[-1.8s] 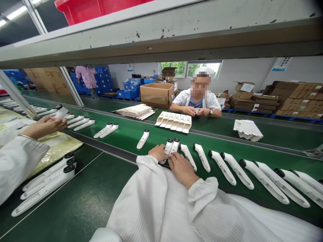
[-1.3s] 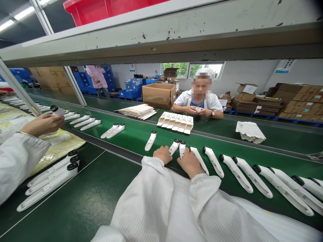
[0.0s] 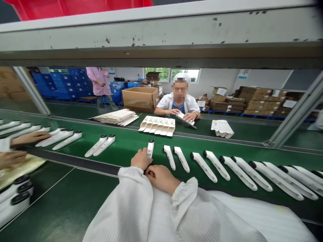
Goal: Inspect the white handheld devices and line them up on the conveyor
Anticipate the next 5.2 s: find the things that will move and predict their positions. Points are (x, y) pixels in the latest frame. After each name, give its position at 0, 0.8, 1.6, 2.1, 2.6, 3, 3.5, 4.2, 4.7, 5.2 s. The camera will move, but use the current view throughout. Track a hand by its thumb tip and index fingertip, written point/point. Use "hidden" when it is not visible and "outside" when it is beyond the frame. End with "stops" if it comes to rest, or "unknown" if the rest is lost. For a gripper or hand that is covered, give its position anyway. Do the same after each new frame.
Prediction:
white handheld thermometer: (150, 149) (261, 175) stops
white handheld thermometer: (104, 145) (104, 145) (122, 149) (144, 156) (153, 156) (166, 154) (266, 174) stops
white handheld thermometer: (96, 146) (96, 146) (96, 146) (96, 146) (122, 152) (137, 154) (254, 178) stops
white handheld thermometer: (67, 141) (67, 141) (67, 141) (67, 141) (67, 141) (67, 141) (67, 141) (67, 141) (115, 153) (135, 150)
left hand: (150, 160)/(147, 152) (146, 151)/(147, 149) (128, 158)/(126, 154) (150, 157)/(149, 153) (134, 160)/(130, 156) (148, 161)/(145, 157) (152, 154)/(153, 151) (155, 162)/(155, 158) (134, 150)/(129, 144) (142, 149)/(143, 148)
right hand: (148, 176)/(146, 178) (167, 154)/(166, 157) (146, 178)/(146, 184) (157, 161)/(157, 166) (162, 160)/(166, 156) (173, 161)/(172, 159) (155, 166)/(156, 171) (128, 215)/(137, 215) (127, 212)/(132, 211) (147, 167)/(146, 169)

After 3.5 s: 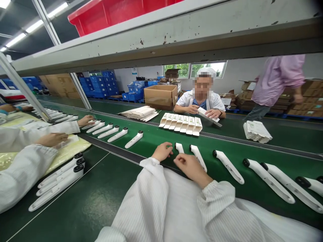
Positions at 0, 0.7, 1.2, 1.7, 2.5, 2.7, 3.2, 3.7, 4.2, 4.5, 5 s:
white handheld thermometer: (134, 139) (134, 139) (145, 143) (162, 142) (200, 146) (203, 148) (199, 151) (202, 149) outside stops
white handheld thermometer: (118, 135) (118, 135) (118, 135) (118, 135) (118, 135) (118, 135) (156, 143) (190, 144) (194, 144) (194, 146) (195, 149)
white handheld thermometer: hidden (137, 138) (137, 138) (137, 138) (137, 138) (137, 138) (137, 138) (137, 138) (137, 138) (137, 138) (165, 145)
left hand: (171, 148)/(172, 146) (174, 156)/(174, 153) (155, 143)/(151, 137) (162, 143)/(163, 142) (190, 150)/(187, 141) (168, 138)/(166, 136) (155, 149)/(152, 143) (181, 147)/(183, 140) (187, 152)/(187, 139) (191, 151)/(188, 139) (161, 151)/(162, 145)
right hand: (175, 160)/(176, 164) (152, 198)/(160, 200) (151, 196)/(155, 196) (168, 159)/(167, 161) (193, 141)/(189, 139) (201, 139)/(190, 138) (200, 140)/(188, 141) (199, 154)/(199, 154) (196, 142)/(195, 141) (189, 146)/(188, 140) (194, 143)/(189, 144)

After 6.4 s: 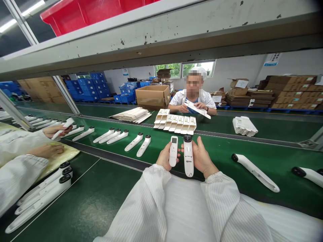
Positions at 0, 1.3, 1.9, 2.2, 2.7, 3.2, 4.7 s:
white handheld thermometer: (188, 155) (194, 209) stops
white handheld thermometer: (174, 151) (193, 147) (295, 178) stops
white handheld thermometer: (144, 145) (166, 148) (183, 149) (189, 151) (303, 177) stops
white handheld thermometer: (134, 142) (134, 142) (158, 145) (166, 144) (184, 146) (185, 150) (237, 165)
white handheld thermometer: (118, 136) (118, 136) (118, 136) (118, 136) (118, 136) (156, 143) hidden
white handheld thermometer: (110, 136) (110, 136) (110, 136) (110, 136) (110, 136) (110, 136) (182, 146)
left hand: (171, 141)/(179, 146) (165, 147)/(168, 146) (167, 149)/(167, 143) (163, 148)/(165, 145) (182, 148)/(181, 143) (154, 151)/(154, 147) (186, 153)/(181, 142)
right hand: (198, 136)/(183, 141) (195, 152)/(195, 154) (181, 151)/(179, 145) (187, 149)/(186, 151) (182, 147)/(180, 144) (183, 149)/(181, 150) (186, 147)/(187, 143)

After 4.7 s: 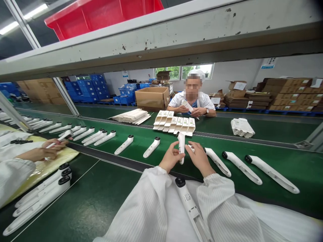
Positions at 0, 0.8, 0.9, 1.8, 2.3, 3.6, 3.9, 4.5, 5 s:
white handheld thermometer: (192, 209) (192, 209) (192, 209) (192, 209) (192, 209) hidden (112, 186) (103, 197) (103, 197)
white handheld thermometer: (181, 147) (188, 151) (189, 151) (301, 177) stops
white handheld thermometer: (152, 147) (173, 149) (176, 149) (184, 152) hidden (226, 166) stops
white handheld thermometer: (124, 145) (124, 145) (124, 145) (161, 149) (183, 148) (194, 151) (202, 155) (227, 164) (227, 164)
white handheld thermometer: hidden (117, 140) (117, 140) (117, 140) (117, 140) (117, 140) (117, 140) (164, 145) (191, 146)
left hand: (186, 154)/(180, 143) (172, 148)/(174, 148) (179, 150)/(176, 146) (161, 148)/(160, 145) (184, 150)/(181, 142) unknown
right hand: (185, 148)/(186, 144) (190, 155)/(189, 153) (189, 152)/(189, 149) (183, 153)/(181, 152) (182, 147)/(180, 143) (188, 150)/(186, 146) (188, 150)/(186, 147) (182, 151)/(180, 150) (189, 148)/(184, 143)

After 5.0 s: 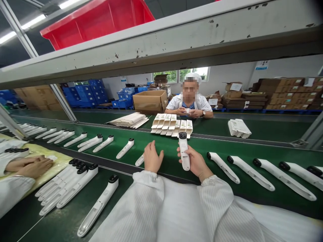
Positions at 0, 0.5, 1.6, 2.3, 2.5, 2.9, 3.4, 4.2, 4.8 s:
white handheld thermometer: (184, 151) (187, 151) (225, 170) stops
white handheld thermometer: (141, 159) (165, 153) (178, 157) (242, 171) (271, 177) stops
white handheld thermometer: (125, 149) (125, 149) (145, 149) (176, 155) (177, 156) (179, 160) (237, 175) stops
white handheld thermometer: (103, 143) (103, 143) (103, 143) (103, 143) (103, 143) (103, 143) (134, 152) (167, 151) (181, 150)
left hand: (162, 151)/(157, 143) (162, 150)/(166, 148) (148, 155)/(146, 147) (179, 153)/(176, 148) (172, 152)/(171, 148) (164, 151)/(164, 148) (153, 151)/(151, 146) (170, 146)/(175, 148) (160, 149)/(159, 145)
right hand: (185, 151)/(180, 146) (187, 143)/(182, 147) (180, 148)/(175, 152) (178, 151)/(177, 149) (179, 152)/(178, 148) (180, 153)/(179, 156) (179, 158)/(174, 157) (179, 149)/(178, 146) (180, 151)/(178, 147)

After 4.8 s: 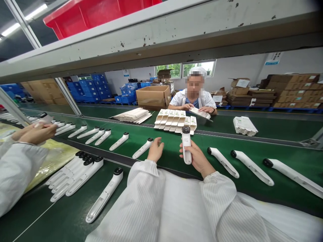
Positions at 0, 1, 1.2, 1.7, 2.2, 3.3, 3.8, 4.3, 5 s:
white handheld thermometer: (187, 145) (265, 183) stops
white handheld thermometer: (143, 149) (179, 149) (180, 150) (180, 154) (197, 145) (223, 171) stops
white handheld thermometer: (119, 141) (119, 141) (119, 141) (119, 141) (119, 141) (119, 141) (164, 151) (175, 153) (183, 148)
left hand: (163, 144)/(162, 140) (177, 146)/(177, 140) (173, 147)/(174, 142) (172, 146)/(174, 145) (179, 148)/(179, 148) (188, 159)/(187, 156) (177, 154)/(179, 150) (176, 151)/(177, 153) (184, 153)/(182, 142)
right hand: (184, 146)/(182, 142) (177, 149)/(177, 145) (178, 150)/(177, 144) (183, 144)/(179, 146) (186, 149)/(183, 144) (182, 163)/(182, 158) (185, 160)/(186, 163) (185, 153)/(184, 155) (191, 142)/(187, 142)

